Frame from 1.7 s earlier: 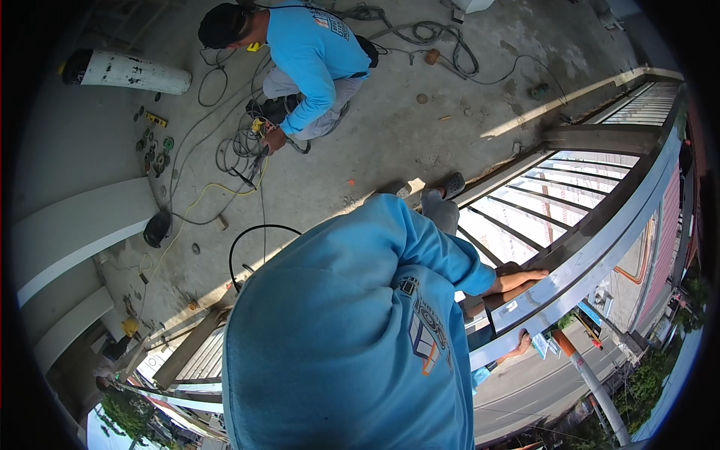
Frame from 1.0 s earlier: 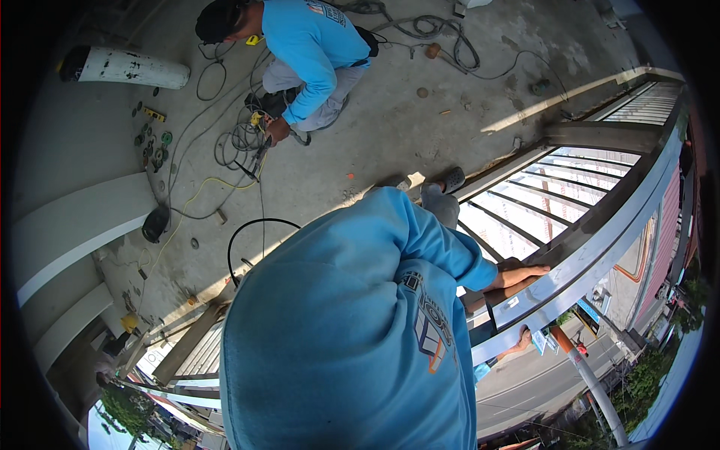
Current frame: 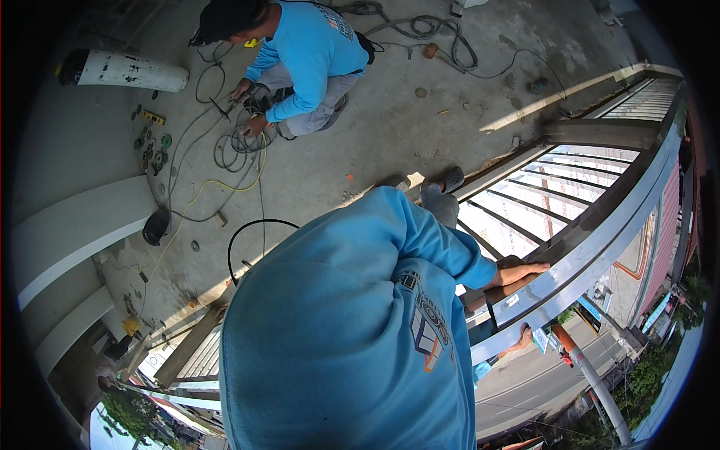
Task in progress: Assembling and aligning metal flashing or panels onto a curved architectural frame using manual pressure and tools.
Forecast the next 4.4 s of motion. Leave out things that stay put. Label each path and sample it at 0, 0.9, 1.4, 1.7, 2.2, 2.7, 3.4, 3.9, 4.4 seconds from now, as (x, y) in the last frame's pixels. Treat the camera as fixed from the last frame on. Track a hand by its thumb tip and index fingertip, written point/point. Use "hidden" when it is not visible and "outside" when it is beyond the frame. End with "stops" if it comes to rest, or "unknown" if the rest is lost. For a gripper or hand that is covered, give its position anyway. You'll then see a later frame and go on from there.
left hand: (550, 265)/(547, 284) (548, 266)/(545, 284) (546, 264)/(542, 287) (547, 268)/(542, 289) (542, 264)/(537, 279) (533, 254)/(530, 278) (536, 259)/(536, 276) (533, 247)/(531, 274) (478, 217)/(481, 252)
right hand: (524, 338)/(525, 330) (522, 338)/(523, 330) (520, 335)/(521, 327) (513, 338)/(515, 330) (520, 330)/(518, 306) (518, 325)/(516, 303) (518, 326)/(516, 301) (516, 320)/(515, 299) (513, 318)/(510, 298)

